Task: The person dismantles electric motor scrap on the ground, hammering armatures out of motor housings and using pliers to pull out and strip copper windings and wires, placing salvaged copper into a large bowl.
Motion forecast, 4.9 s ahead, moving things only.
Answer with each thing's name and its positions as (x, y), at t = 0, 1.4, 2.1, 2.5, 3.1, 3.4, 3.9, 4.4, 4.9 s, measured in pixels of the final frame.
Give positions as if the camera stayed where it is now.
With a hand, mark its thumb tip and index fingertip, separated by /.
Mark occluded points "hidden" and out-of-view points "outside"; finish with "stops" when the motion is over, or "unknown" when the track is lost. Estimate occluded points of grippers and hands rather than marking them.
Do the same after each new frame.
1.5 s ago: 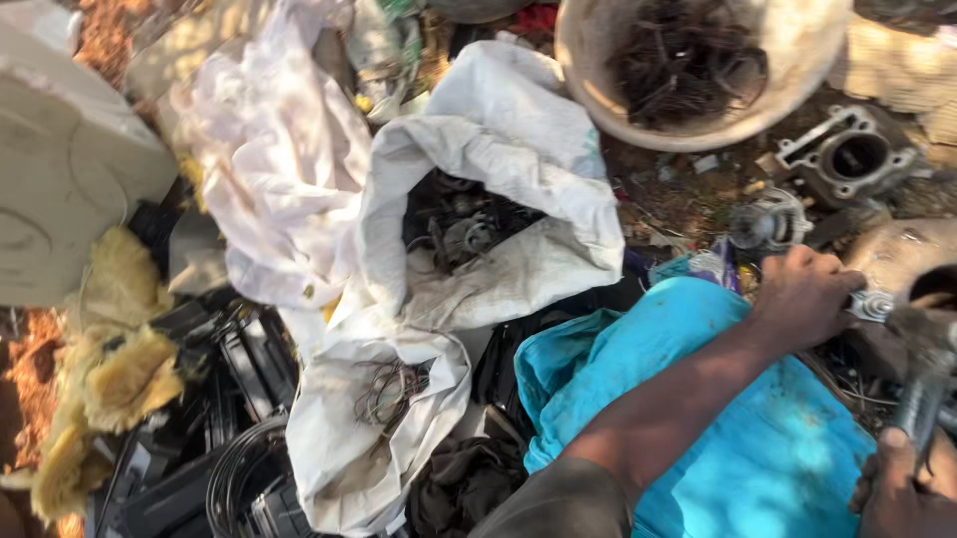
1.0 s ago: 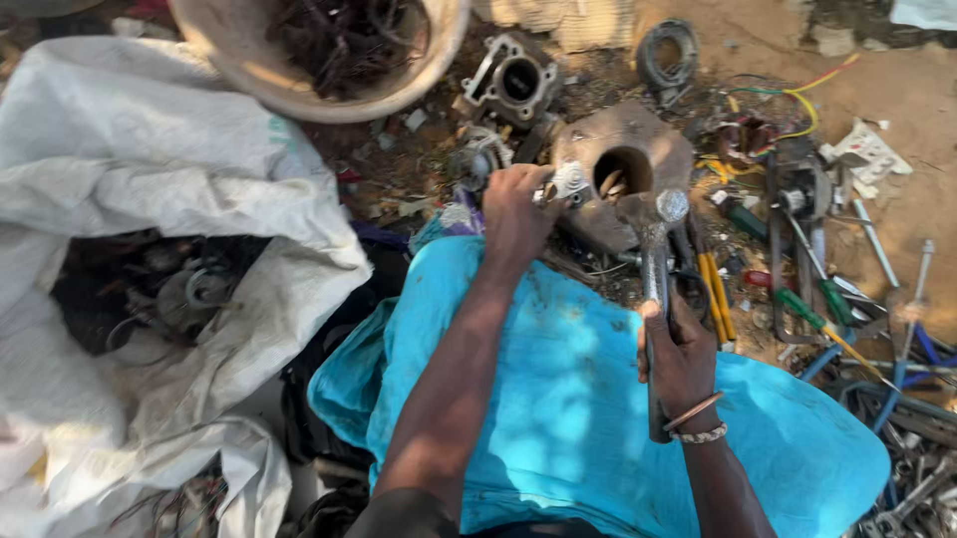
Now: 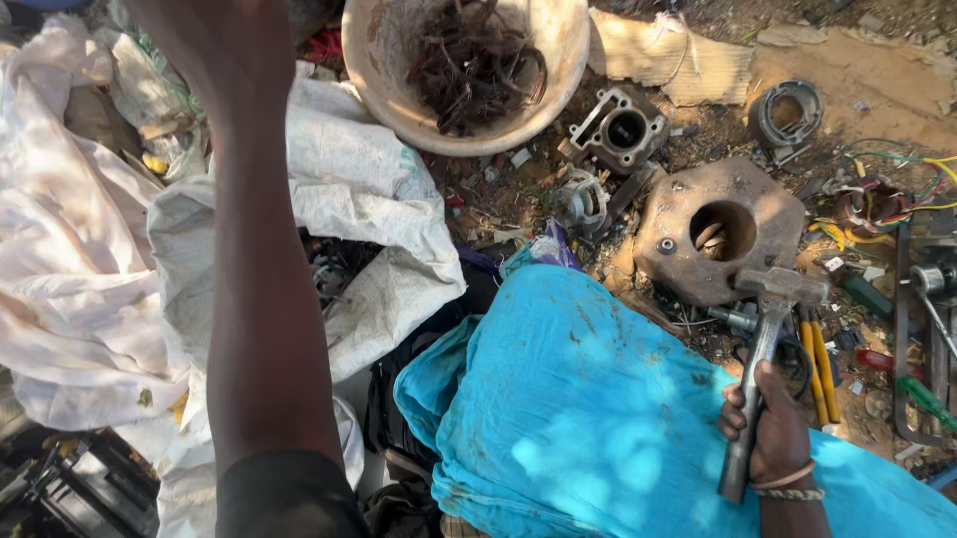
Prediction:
steel-handled hammer: (760, 356) (842, 406) (865, 393) (859, 390) outside (835, 273) (887, 339) (851, 335) (852, 317)
round aluminium motor housing: (580, 202) (580, 202) (595, 192) (758, 244) (744, 232) (738, 232) (678, 171) (639, 149) (649, 154)
copper-wound armature with white fan: hidden hidden (629, 182) hidden hidden hidden (726, 221) (726, 221) (810, 210)
left hand: outside (528, 236)/(501, 209) (627, 229)/(595, 150) (741, 287)/(791, 212) (744, 279)/(728, 195) (740, 280)/(730, 192) (640, 167)/(683, 166) (619, 161)/(633, 152) (626, 166)/(639, 155)
right hand: (768, 365)/(748, 360) (823, 399)/(809, 403) (825, 386)/(818, 389) (825, 385)/(816, 390) (916, 405)/(904, 394) (800, 310)/(818, 296) (870, 354)/(855, 360) (783, 350)/(811, 343) (706, 201)/(717, 194)

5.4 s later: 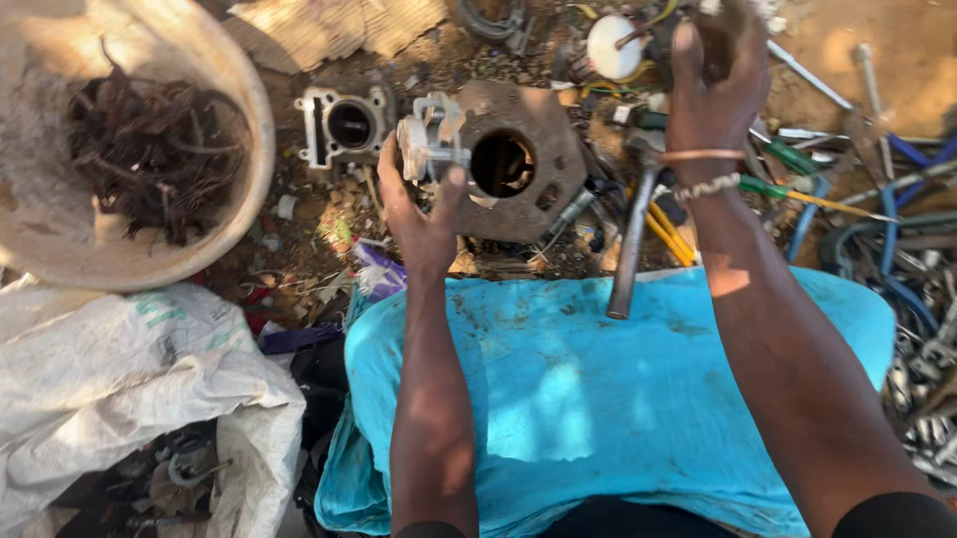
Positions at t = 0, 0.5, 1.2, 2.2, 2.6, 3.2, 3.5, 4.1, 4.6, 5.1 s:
steel-handled hammer: (636, 221) (702, 223) (707, 225) (693, 225) (687, 219) (680, 215) (678, 219) (844, 196) (777, 208) (689, 235)
round aluminium motor housing: (432, 140) (508, 176) (513, 168) (513, 168) (513, 168) (513, 168) (513, 168) (513, 168) (513, 168) (523, 168)
copper-wound armature with white fan: (624, 43) (591, 124) stops
steel punch: hidden hidden hidden (584, 251) (483, 146) (488, 141) (499, 122) (530, 121) (460, 134) hidden
left hand: (466, 177)/(397, 138) (547, 219)/(517, 172) (638, 248)/(650, 216) (584, 267)/(589, 236) (516, 147)/(472, 100) (523, 145)/(477, 92) (528, 137)/(490, 96) (528, 161)/(522, 115) (480, 144)/(479, 119) (536, 192)/(488, 143)
right hand: (683, 43)/(713, 23) (679, 226)/(675, 223) (686, 243)/(684, 210) (694, 229)/(679, 224) (689, 205)/(677, 209) (682, 196)/(665, 203) (676, 196)/(669, 207) (775, 205)/(768, 180) (716, 258)/(726, 228) (687, 226)/(669, 222)

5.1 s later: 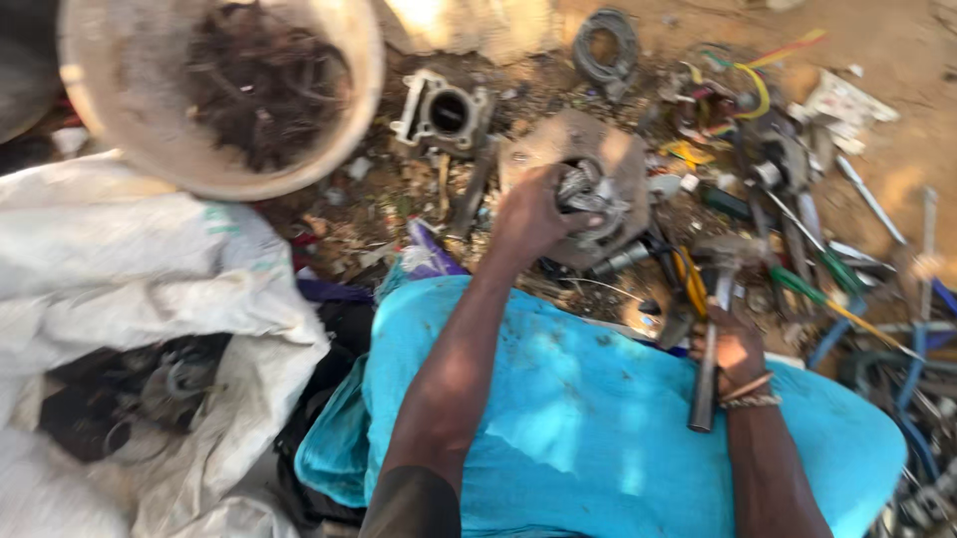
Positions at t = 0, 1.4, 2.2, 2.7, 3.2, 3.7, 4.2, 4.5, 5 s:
steel-handled hammer: (718, 317) (700, 308) (694, 319) stops
copper-wound armature with white fan: (662, 184) (662, 184) (662, 184) (662, 184) (662, 184) (662, 184) (672, 193) (678, 199) (698, 307)
steel punch: hidden (468, 207) (475, 198) (484, 195) (463, 208) (444, 220) (426, 232) stops
left hand: (600, 226)/(568, 169) (477, 216)/(453, 208) (476, 216)/(459, 192) (479, 219)/(472, 200) (469, 222)/(465, 225) (442, 233)/(426, 205) (655, 198)/(666, 180) (669, 204)/(679, 181) (682, 319)/(686, 293)
right hand: (721, 305)/(704, 297) (638, 221)/(646, 215) (572, 210)/(575, 214) (536, 196)/(560, 195) (469, 325)/(491, 317) (701, 300)/(727, 316) (716, 287)/(734, 289) (749, 268)/(749, 272) (735, 306)/(703, 286)

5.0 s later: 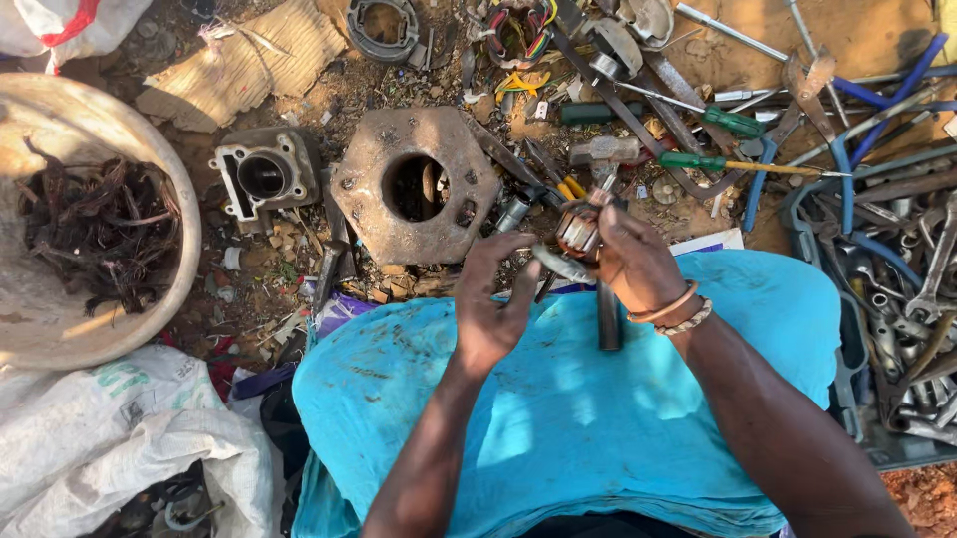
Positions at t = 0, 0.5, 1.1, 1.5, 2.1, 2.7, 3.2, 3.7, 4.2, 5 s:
copper-wound armature with white fan: (579, 232) (514, 270) (415, 238) (431, 218) (409, 234) (406, 236) (441, 269) (425, 259) (433, 255) hidden
hacksaw: (646, 105) (646, 105) (629, 97) (624, 77) (713, 69) (507, 204) (389, 198) (437, 208) (499, 153) (781, 83)
bent metal fan blade assembly: (628, 33) (628, 33) (628, 33) (623, 24) (659, 39) (617, 76) stops
left hand: (539, 266)/(531, 238) (519, 264)/(518, 238) (378, 232)/(413, 209) (394, 210)/(429, 191) (365, 223)/(409, 204) (376, 219)/(413, 203) (417, 226)/(453, 222) (396, 211)/(434, 210) (415, 214)/(451, 222) outside
right hand: (610, 214)/(578, 206) (533, 279)/(527, 238) (625, 149)/(640, 145) (627, 130)/(641, 131) (751, 146)/(741, 130) (615, 349)/(578, 332) (537, 313)/(537, 301) (561, 294)/(579, 301) (590, 283)/(577, 296) (782, 68)/(762, 71)

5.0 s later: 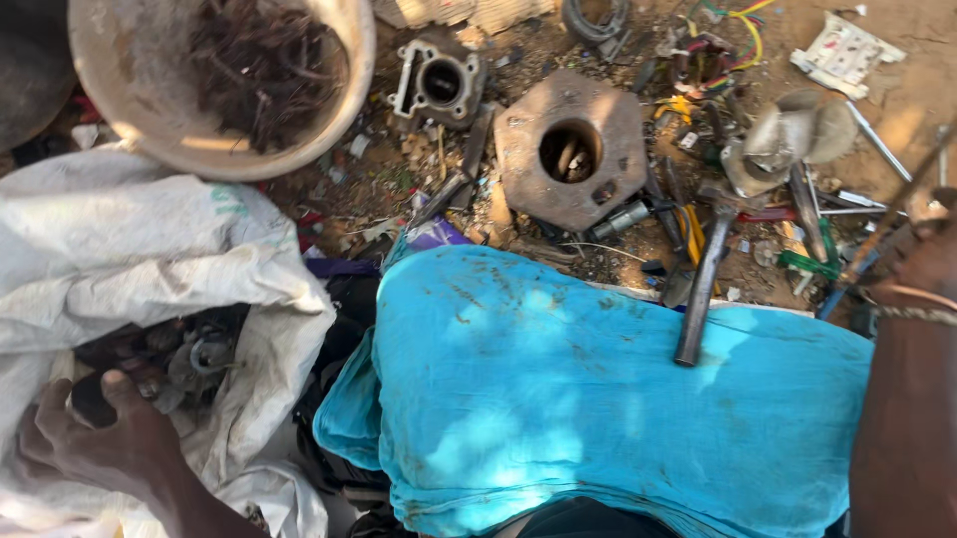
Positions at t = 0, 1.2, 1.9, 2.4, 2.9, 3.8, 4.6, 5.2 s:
hacksaw: (912, 209) (946, 123) (946, 149) (946, 134) (914, 112) (856, 164) stops
grey brake shoe ring: (597, 18) (597, 10) (612, 382) hidden hidden hidden hidden hidden
motor stator with coloured wires: (697, 63) (697, 63) (697, 63) (697, 63) (697, 63) (695, 56) (572, 178) (575, 176)
left hand: (116, 385)/(70, 386) (594, 27)/outside (628, 390)/(604, 383) outside (473, 145)/(467, 134) (468, 105)/(463, 98) (584, 216)/(587, 190) (550, 136)/(573, 163)
right hand: (926, 195)/(904, 192) (892, 192)/(935, 168) (869, 207)/(907, 191) (850, 199)/(868, 186) (816, 196)/(850, 178) (709, 43)/(737, 25) (690, 216)/(692, 199) (678, 265)/(713, 242)

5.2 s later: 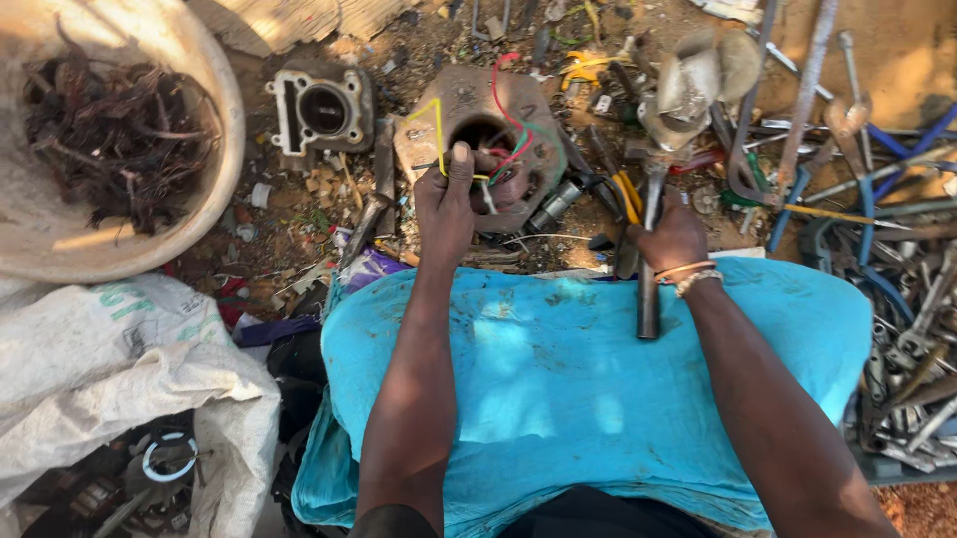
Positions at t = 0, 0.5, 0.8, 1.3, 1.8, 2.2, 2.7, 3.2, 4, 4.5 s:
motor stator with coloured wires: (501, 176) (502, 195) (466, 176) (468, 163) (482, 167) (497, 163) (511, 163) (519, 167) (490, 170) (476, 176)
blue-handled metal snips: (845, 138) (845, 138) (845, 138) (845, 138) (843, 188) (910, 160) (544, 287) (537, 263) (553, 281) (520, 284)
left hand: (461, 147)/(495, 165) (480, 147)/(494, 169) (418, 136)/(454, 148) (455, 152)/(464, 164) (500, 212)/(486, 175) (500, 199)/(497, 171) (474, 170)/(500, 159) (478, 169)/(503, 154) (445, 155)/(486, 144) (421, 150)/(458, 151)
right hand: (629, 231)/(657, 200) (610, 221)/(636, 178) (640, 192)/(669, 166) (710, 187)/(736, 179) (790, 188)/(810, 183) (883, 207)/(933, 141) (534, 344)/(503, 291) (527, 319)/(498, 269) (529, 332)/(512, 279) (506, 343)/(485, 298)

